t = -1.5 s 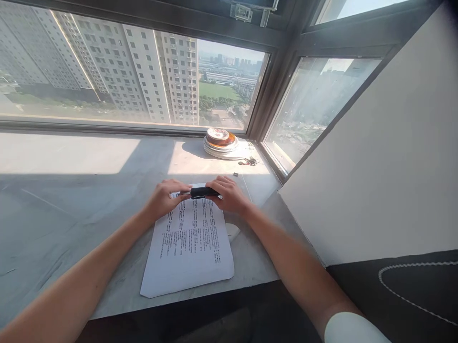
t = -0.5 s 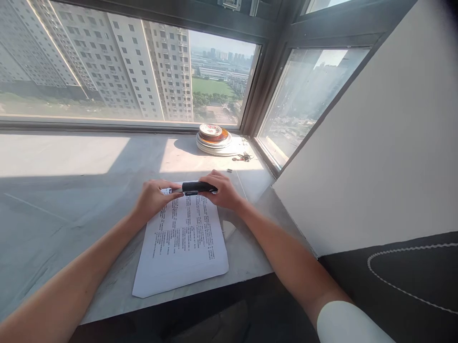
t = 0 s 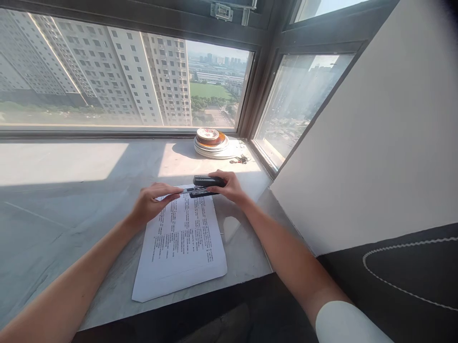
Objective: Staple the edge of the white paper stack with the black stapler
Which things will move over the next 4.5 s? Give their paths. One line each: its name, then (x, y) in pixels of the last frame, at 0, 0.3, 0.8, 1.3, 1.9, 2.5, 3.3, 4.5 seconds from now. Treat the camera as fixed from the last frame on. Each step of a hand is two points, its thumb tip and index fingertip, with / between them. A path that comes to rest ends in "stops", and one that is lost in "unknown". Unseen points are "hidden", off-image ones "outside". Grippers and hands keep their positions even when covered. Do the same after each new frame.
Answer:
black stapler: (206, 185) (197, 202) (215, 170) (216, 178) (212, 181) (213, 181) (209, 183) (210, 185)
white printed paper stack: (181, 245) (181, 245) (181, 241) (181, 250) (197, 245) (183, 253) (157, 257) (156, 267)
left hand: (180, 195)/(183, 192) (188, 208)/(189, 189) (181, 192)/(179, 183) (175, 198)/(180, 190) (184, 199)/(179, 192) (180, 198)/(179, 193) (184, 199)/(186, 199) (182, 203)/(182, 200)
right hand: (206, 189)/(206, 179) (198, 207)/(195, 195) (214, 173)/(217, 169) (219, 180)/(217, 174) (218, 184)/(210, 178) (218, 184)/(211, 179) (215, 185)/(207, 180) (216, 186)/(206, 182)

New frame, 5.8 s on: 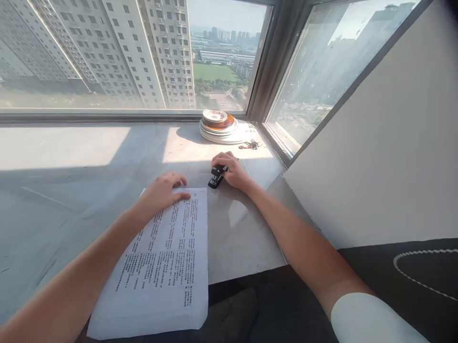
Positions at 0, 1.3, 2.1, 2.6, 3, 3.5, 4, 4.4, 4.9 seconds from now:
black stapler: (218, 175) (216, 175) (212, 179) (211, 181) (211, 180) (208, 181) stops
white printed paper stack: (159, 261) (187, 260) (172, 255) (171, 257) (173, 256) (180, 257) (182, 258) stops
left hand: (190, 195)/(187, 188) (193, 196)/(189, 194) (201, 188)/(206, 191) (203, 189)/(208, 193) (202, 187)/(207, 192) stops
right hand: (224, 172)/(213, 172) (223, 174)/(213, 173) (210, 167)/(207, 176) (209, 169)/(206, 175) (205, 174)/(201, 179) (202, 177)/(199, 180) (201, 179)/(201, 182) stops

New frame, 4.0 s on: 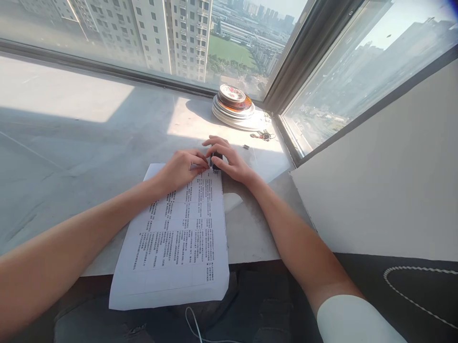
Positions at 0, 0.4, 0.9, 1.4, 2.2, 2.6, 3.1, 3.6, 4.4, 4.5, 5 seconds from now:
black stapler: (216, 161) (216, 162) (214, 164) (213, 163) (213, 162) (217, 158) (225, 154) stops
left hand: (206, 166)/(211, 172) (207, 166)/(211, 171) (208, 166)/(210, 171) (206, 166)/(210, 171) (205, 166)/(209, 171) (205, 167)/(209, 171) (208, 175)/(214, 177) stops
right hand: (210, 158)/(208, 161) (211, 158)/(208, 162) (211, 159)/(205, 164) (213, 159)/(199, 160) (213, 157)/(206, 162) (222, 146)/(219, 154) (232, 137)/(230, 147) stops

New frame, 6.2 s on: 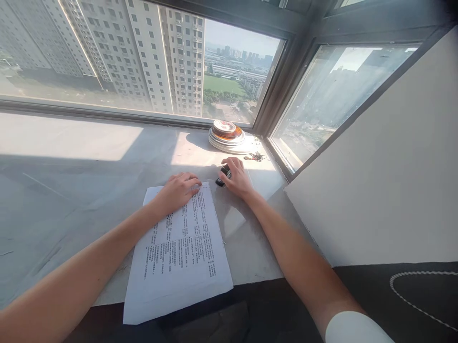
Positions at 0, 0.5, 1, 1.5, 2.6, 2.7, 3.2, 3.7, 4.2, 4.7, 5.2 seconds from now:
black stapler: (223, 175) (224, 171) (223, 169) (218, 169) (218, 169) (217, 169) (224, 162) (192, 201) (224, 201) stops
white printed paper stack: (178, 249) (173, 247) (172, 248) (171, 249) (172, 245) (173, 243) (178, 239) (197, 232) stops
left hand: (199, 188)/(203, 188) (197, 186)/(202, 185) (202, 193)/(204, 195) (202, 195)/(206, 195) (197, 190)/(201, 191) (197, 189)/(202, 189) (184, 174)/(189, 175) (129, 160)/(136, 158) (144, 161)/(150, 162) (148, 162)/(154, 162) unknown
right hand: (221, 171)/(221, 167) (219, 171)/(222, 164) (227, 169)/(225, 162) (246, 163)/(240, 159) (227, 166)/(225, 155) (220, 172)/(220, 156) (226, 168)/(229, 167) (196, 209)/(202, 207) (238, 172)/(242, 166) (217, 180)/(224, 168) (157, 182)/(168, 167)

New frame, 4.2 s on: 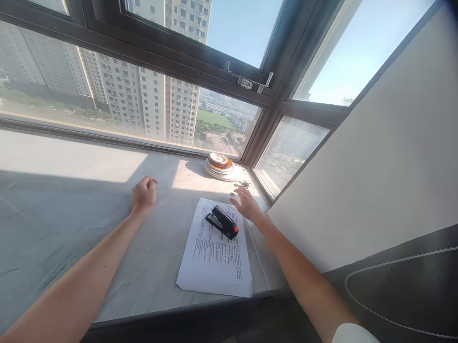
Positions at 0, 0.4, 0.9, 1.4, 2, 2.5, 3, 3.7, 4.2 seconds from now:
black stapler: (223, 222) (223, 222) (223, 222) (223, 222) (223, 222) (200, 218) (194, 214) (192, 211) (196, 211)
right hand: (231, 197)/(234, 191) (212, 203)/(219, 193) (161, 203)/(170, 189) (189, 203)/(193, 188) (204, 199)/(206, 187) (201, 213)/(205, 211) (198, 217)/(196, 209) (194, 222)/(187, 206) (202, 215)/(200, 208)

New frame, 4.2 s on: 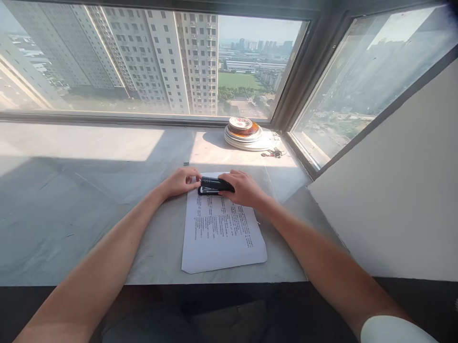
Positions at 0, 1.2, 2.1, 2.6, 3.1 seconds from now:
black stapler: (215, 187) (216, 187) (222, 175) (214, 184) (214, 183)
left hand: (199, 184)/(202, 184) (193, 163)/(192, 173) (187, 155)/(186, 156) (195, 172)/(193, 170) (202, 185)/(202, 187)
right hand: (220, 191)/(218, 183) (219, 187)/(218, 182) (221, 181)/(221, 174) (208, 184)/(206, 168) (205, 193)/(205, 188)

